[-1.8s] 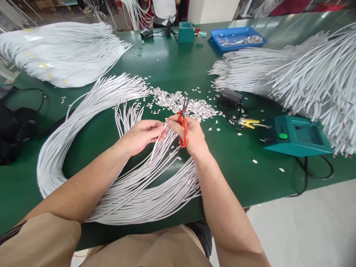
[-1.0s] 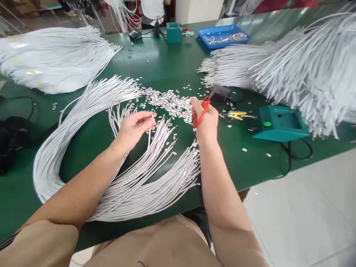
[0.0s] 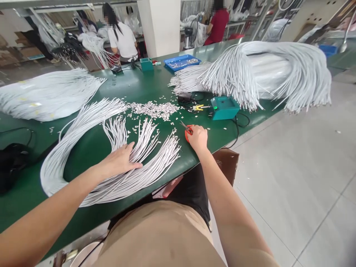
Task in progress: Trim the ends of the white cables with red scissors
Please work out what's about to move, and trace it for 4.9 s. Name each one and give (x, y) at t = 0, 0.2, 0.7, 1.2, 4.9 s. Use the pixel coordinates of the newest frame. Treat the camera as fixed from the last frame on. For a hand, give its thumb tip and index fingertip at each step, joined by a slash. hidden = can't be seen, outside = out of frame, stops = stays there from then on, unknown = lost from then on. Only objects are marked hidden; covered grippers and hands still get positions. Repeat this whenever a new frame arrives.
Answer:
thin bundle of white cables: (129, 165) (126, 164) (115, 158) (103, 162) hidden
left hand: (141, 161)/(133, 142) (137, 161)/(136, 149) (128, 151)/(126, 146) (117, 138)/(107, 137) unknown

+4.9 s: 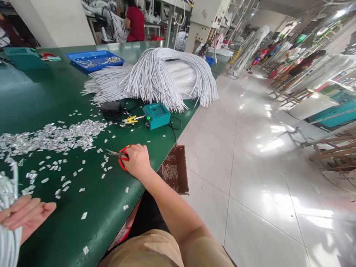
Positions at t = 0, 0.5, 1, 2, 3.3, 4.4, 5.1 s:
red-handled scissors: (121, 156) (115, 156) (51, 135) (48, 137) (60, 151) (48, 135) (44, 139)
thick bundle of white cables: hidden hidden (29, 207) hidden (21, 222) (24, 215) (21, 219)
right hand: (125, 155)/(127, 158) (112, 156)/(119, 160) (17, 136)/(36, 145) (20, 142)/(39, 149) (52, 154)/(67, 154) (20, 143)/(21, 147) (21, 150)/(34, 147)

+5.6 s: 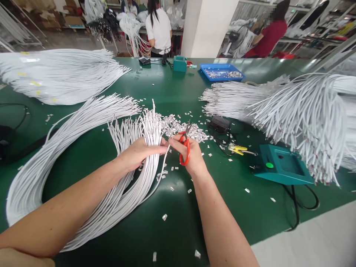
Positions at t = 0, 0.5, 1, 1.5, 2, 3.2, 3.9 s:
red-handled scissors: (185, 144) (179, 147) (174, 150) (185, 144) (183, 144) (174, 151) (173, 151)
left hand: (168, 149)/(167, 146) (167, 152)/(167, 148) (168, 152)/(165, 153) (169, 149)/(164, 147) (169, 148)/(165, 148) (166, 144)/(161, 142) (165, 142)/(161, 142)
right hand: (169, 140)/(171, 144) (166, 142)/(167, 145) (168, 145)/(171, 148) (173, 137)/(173, 137) (166, 142)/(167, 148) (171, 150)/(178, 157) (170, 151)/(180, 157)

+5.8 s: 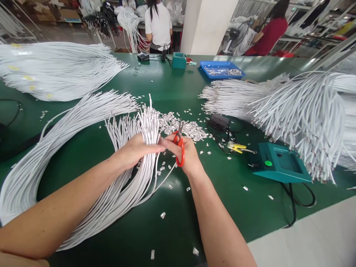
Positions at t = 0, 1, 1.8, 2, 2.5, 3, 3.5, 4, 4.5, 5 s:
red-handled scissors: (179, 144) (184, 141) (174, 149) (174, 149) (174, 149) (184, 143) (185, 142) (183, 142) (179, 149) (173, 148)
right hand: (166, 139)/(166, 143) (169, 135)/(176, 148) (173, 147)/(178, 154) (173, 147)/(177, 154) (169, 147)/(176, 155) (170, 142)/(169, 144) (167, 139)/(169, 147) (169, 135)/(171, 143) (172, 142)/(177, 149) (173, 146)/(176, 152)

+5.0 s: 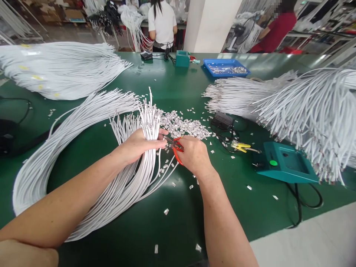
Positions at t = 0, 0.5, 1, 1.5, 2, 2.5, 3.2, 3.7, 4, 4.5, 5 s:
red-handled scissors: (176, 146) (179, 146) (190, 140) (193, 140) (188, 141) (178, 148) (178, 149) (191, 142) (188, 141) (187, 141) (181, 147)
left hand: (167, 144)/(167, 134) (168, 144)/(167, 134) (170, 145)/(170, 136) (173, 151)/(167, 146) (171, 143)/(165, 141) (170, 143)/(164, 141) (171, 142)/(165, 139) (173, 147)/(165, 143) (172, 146)/(165, 143) (171, 144)/(164, 140) (169, 145)/(169, 135)
right hand: (177, 144)/(179, 151) (181, 143)/(184, 151) (173, 137)/(174, 141) (177, 133)/(176, 132) (173, 136)/(171, 141) (174, 146)/(182, 154) (173, 148)/(181, 156) (173, 140)/(170, 143) (172, 140)/(174, 145) (174, 135)/(173, 140) (176, 144)/(181, 151)

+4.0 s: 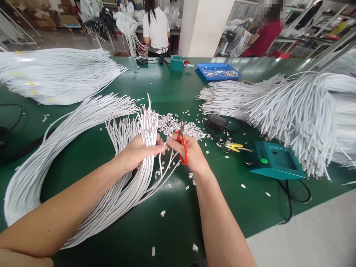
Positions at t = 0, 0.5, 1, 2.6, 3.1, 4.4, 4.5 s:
red-handled scissors: (182, 142) (182, 143) (176, 148) (181, 143) (178, 143) (169, 148) (169, 148)
left hand: (167, 148)/(160, 145) (166, 146)/(159, 142) (164, 147)/(165, 137) (167, 148)/(167, 145) unknown
right hand: (166, 141)/(169, 146) (169, 137)/(167, 142) (171, 146)/(177, 152) (166, 139)/(165, 137) (165, 139)/(165, 140) (166, 147)/(171, 154) (166, 147)/(172, 153)

